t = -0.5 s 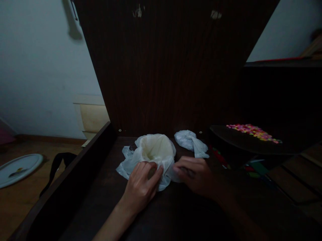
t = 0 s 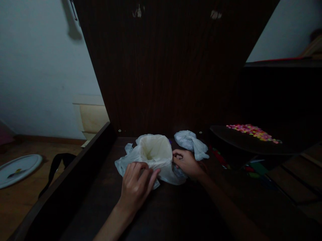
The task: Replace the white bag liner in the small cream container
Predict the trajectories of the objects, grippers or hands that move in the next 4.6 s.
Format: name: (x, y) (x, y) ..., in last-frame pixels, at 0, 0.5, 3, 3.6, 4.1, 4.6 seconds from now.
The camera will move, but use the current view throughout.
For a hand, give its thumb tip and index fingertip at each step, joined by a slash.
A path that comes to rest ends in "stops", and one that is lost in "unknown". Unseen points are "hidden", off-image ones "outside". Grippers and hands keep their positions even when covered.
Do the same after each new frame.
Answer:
white plastic bag liner: (152, 163) (152, 164) (154, 170) (154, 171) (155, 172) (151, 169)
left hand: (156, 171)/(153, 174) (147, 171)/(146, 177) (155, 169)/(147, 163) (155, 169)/(149, 161) (156, 171)/(149, 161) (148, 150)/(150, 148)
right hand: (170, 157)/(169, 159) (174, 149)/(172, 150) unknown

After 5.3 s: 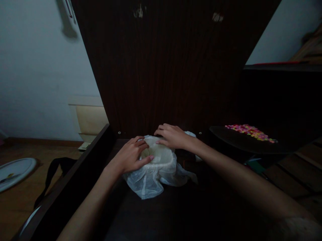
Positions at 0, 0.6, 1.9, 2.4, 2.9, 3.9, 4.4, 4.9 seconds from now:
white plastic bag liner: (155, 172) (156, 172) (154, 171) (156, 172) (156, 171) (165, 171) (167, 171) (159, 175)
brown square rim ring: hidden hidden hidden hidden hidden (197, 170) (191, 164) (183, 153)
left hand: (154, 157)/(150, 151) (155, 157)/(146, 156) (156, 161)/(147, 155) (156, 161)/(149, 155) (157, 161)/(149, 154) (165, 167)/(161, 169) (166, 172)/(162, 170) (163, 169)/(160, 166)

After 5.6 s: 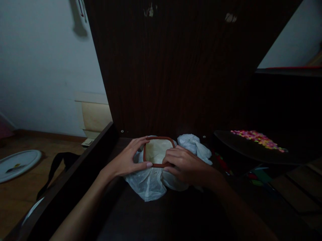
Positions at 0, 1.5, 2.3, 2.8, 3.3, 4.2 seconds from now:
left hand: (151, 164)/(151, 142) (150, 167)/(149, 144) (152, 173)/(149, 144) (153, 172)/(149, 144) (157, 166)/(157, 139) (154, 184)/(145, 136)
right hand: (164, 168)/(165, 169) (170, 168)/(166, 137) (173, 170)/(166, 136) (173, 157)/(166, 137) (164, 170)/(159, 138) (170, 186)/(168, 140)

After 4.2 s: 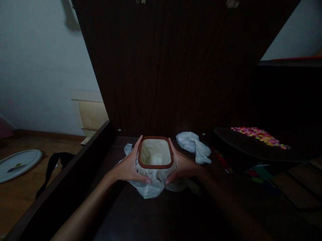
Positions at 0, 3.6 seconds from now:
small cream container: (155, 157) (159, 181)
white plastic bag liner: (155, 177) (158, 191)
brown square rim ring: (155, 152) (159, 181)
left hand: (150, 185)/(142, 135) (148, 202)/(151, 158)
right hand: (167, 186)/(166, 138) (147, 142)/(146, 146)

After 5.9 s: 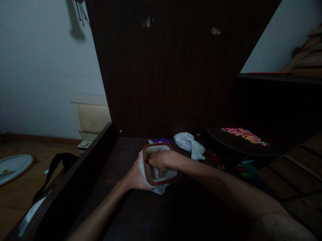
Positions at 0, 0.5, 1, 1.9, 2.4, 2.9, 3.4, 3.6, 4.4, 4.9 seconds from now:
small cream container: (159, 169) (157, 165) (153, 162) (136, 139) (136, 136) stops
white plastic bag liner: (159, 181) (158, 179) (156, 177) (137, 147) (137, 144) (138, 144) (140, 143) (138, 142) (136, 143) (138, 144)
brown square rim ring: (162, 164) (158, 159) (155, 156) (135, 132) (136, 130) (137, 129) (136, 128) (131, 127) (133, 128) (134, 128)
left hand: (159, 186)/(153, 147) (158, 182)/(148, 145) (155, 179)/(148, 147) (139, 149)/(136, 134) (138, 144)/(124, 125) (141, 145)/(131, 125) (142, 135)/(140, 135) (141, 135)/(138, 136) (139, 136)/(137, 136) (143, 138)/(142, 129)

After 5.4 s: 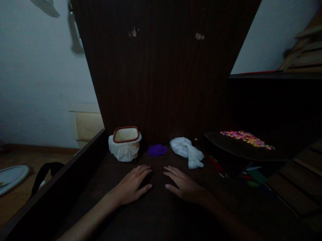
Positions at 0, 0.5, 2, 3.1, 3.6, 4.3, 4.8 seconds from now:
left hand: (151, 186)/(154, 173) (152, 192)/(155, 175) (139, 136)/(134, 126) (153, 196)/(158, 177) (153, 195)/(157, 174) stops

